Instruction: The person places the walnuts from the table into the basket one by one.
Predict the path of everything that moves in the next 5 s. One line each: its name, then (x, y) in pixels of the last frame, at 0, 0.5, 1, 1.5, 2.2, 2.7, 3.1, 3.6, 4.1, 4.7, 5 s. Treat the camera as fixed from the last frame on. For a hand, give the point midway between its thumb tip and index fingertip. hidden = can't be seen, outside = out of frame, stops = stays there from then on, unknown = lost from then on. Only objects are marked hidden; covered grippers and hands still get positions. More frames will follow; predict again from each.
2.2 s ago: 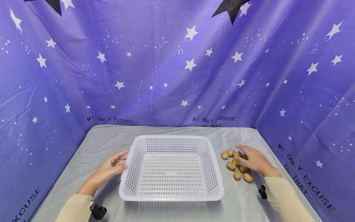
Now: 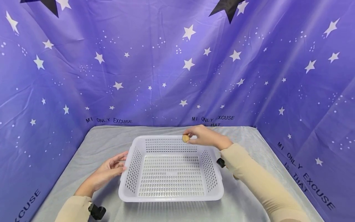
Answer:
brown walnut: (186, 138) (156, 152) (150, 159) stops
brown walnut: (224, 155) (224, 155) (224, 155) (224, 155) (224, 155) (224, 155) (224, 155) (225, 153) (218, 140) (188, 140) (171, 147)
right hand: (186, 140) (157, 154) (151, 160) (156, 153) (198, 137) (224, 145) (226, 155) (227, 153) (220, 140) (189, 141) (172, 148)

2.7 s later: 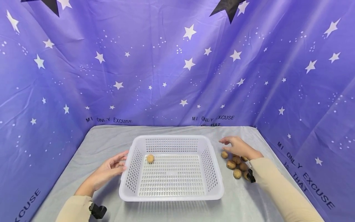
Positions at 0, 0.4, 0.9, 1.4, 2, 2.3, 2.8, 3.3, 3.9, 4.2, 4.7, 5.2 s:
brown walnut: (225, 155) (224, 154) (225, 153) (218, 140) (189, 140) (171, 146) (161, 157) stops
right hand: (224, 145) (226, 154) (227, 153) (220, 140) (189, 141) (172, 147) (161, 158) (161, 159) (169, 146) (184, 139) (218, 137) (236, 150)

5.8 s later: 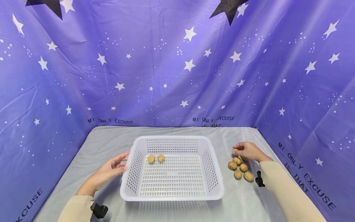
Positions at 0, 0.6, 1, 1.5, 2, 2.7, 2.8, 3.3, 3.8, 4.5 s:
brown walnut: (236, 152) (221, 136) (199, 136) (178, 148) (171, 158) stops
right hand: (236, 151) (221, 136) (200, 137) (177, 150) (170, 160) (173, 154) (174, 151) (193, 138) (228, 141) (248, 158)

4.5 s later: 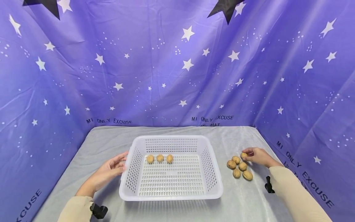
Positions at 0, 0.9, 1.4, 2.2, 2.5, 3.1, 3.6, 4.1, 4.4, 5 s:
brown walnut: (244, 156) (231, 140) (204, 136) (180, 152) (180, 158) stops
right hand: (246, 157) (233, 142) (206, 138) (181, 154) (181, 160) (184, 149) (202, 139) (229, 146) (237, 156) (238, 158)

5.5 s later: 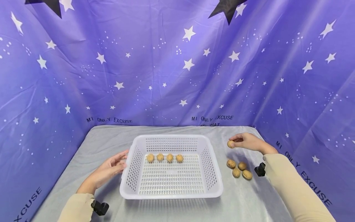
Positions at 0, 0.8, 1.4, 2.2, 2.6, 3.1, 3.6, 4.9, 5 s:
brown walnut: (231, 144) (187, 143) (154, 162) (145, 172) stops
brown walnut: (231, 163) (231, 163) (231, 163) (231, 163) (231, 163) (231, 163) (231, 163) (230, 157) (229, 153)
right hand: (233, 143) (188, 143) (154, 164) (148, 171) (152, 163) (178, 148) (214, 141) (230, 156) (229, 152)

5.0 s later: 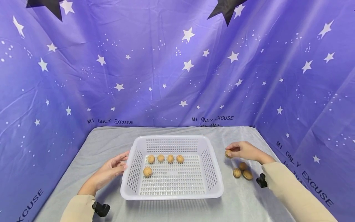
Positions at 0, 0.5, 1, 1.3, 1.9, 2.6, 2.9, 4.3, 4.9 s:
brown walnut: (229, 154) (211, 143) (181, 149) (168, 160) (159, 171) stops
brown walnut: (242, 166) (242, 166) (242, 166) (242, 166) (242, 166) (242, 166) hidden (242, 165) (238, 157)
right hand: (230, 153) (211, 142) (180, 151) (168, 162) (157, 172) (163, 162) (179, 152) (244, 166) (239, 156)

